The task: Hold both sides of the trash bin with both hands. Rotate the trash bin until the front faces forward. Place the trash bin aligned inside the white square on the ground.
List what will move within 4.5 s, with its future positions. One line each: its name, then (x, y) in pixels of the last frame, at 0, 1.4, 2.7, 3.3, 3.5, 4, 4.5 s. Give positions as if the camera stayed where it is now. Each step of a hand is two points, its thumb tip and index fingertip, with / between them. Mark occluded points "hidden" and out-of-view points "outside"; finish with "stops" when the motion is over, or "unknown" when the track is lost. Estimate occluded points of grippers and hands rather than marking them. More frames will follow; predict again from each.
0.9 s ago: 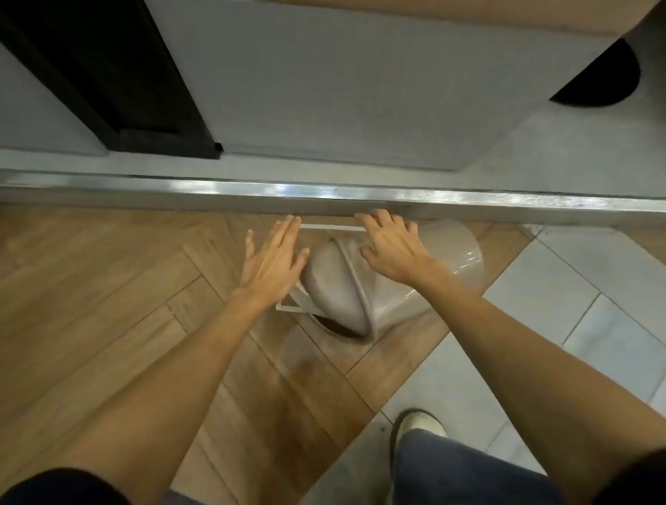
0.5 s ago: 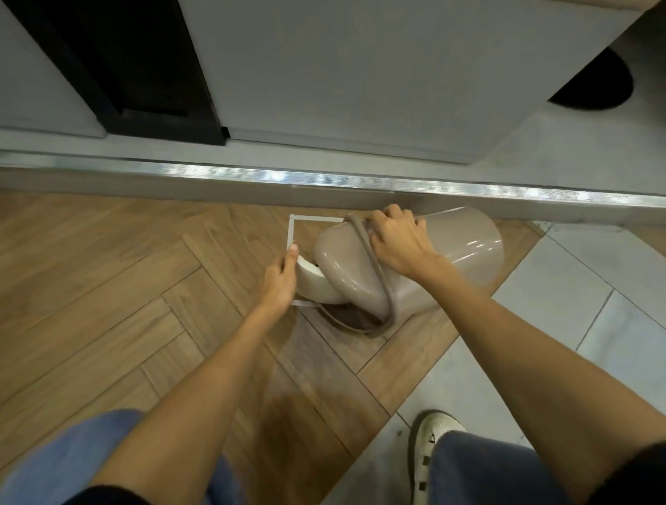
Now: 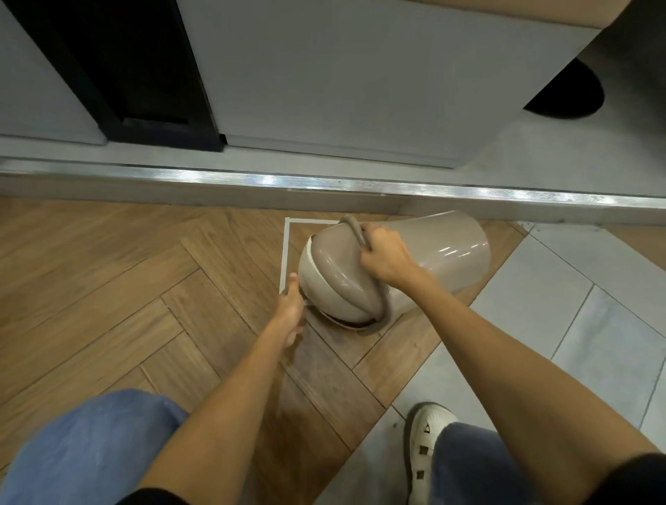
taupe trash bin with white swing lid: (393, 271) (362, 269) (349, 222) (350, 197) stops
left hand: (294, 272)/(295, 290) (283, 225)/(272, 222) (276, 216)/(300, 225) (282, 183)/(302, 199) (283, 185)/(303, 200) (290, 190)/(310, 205) (290, 189)/(307, 213)
right hand: (370, 252)/(357, 237) (447, 238)/(453, 222) (426, 200)/(411, 199) (420, 166)/(400, 169) (420, 166)/(393, 175) (425, 170)/(392, 196) (425, 172)/(411, 174)

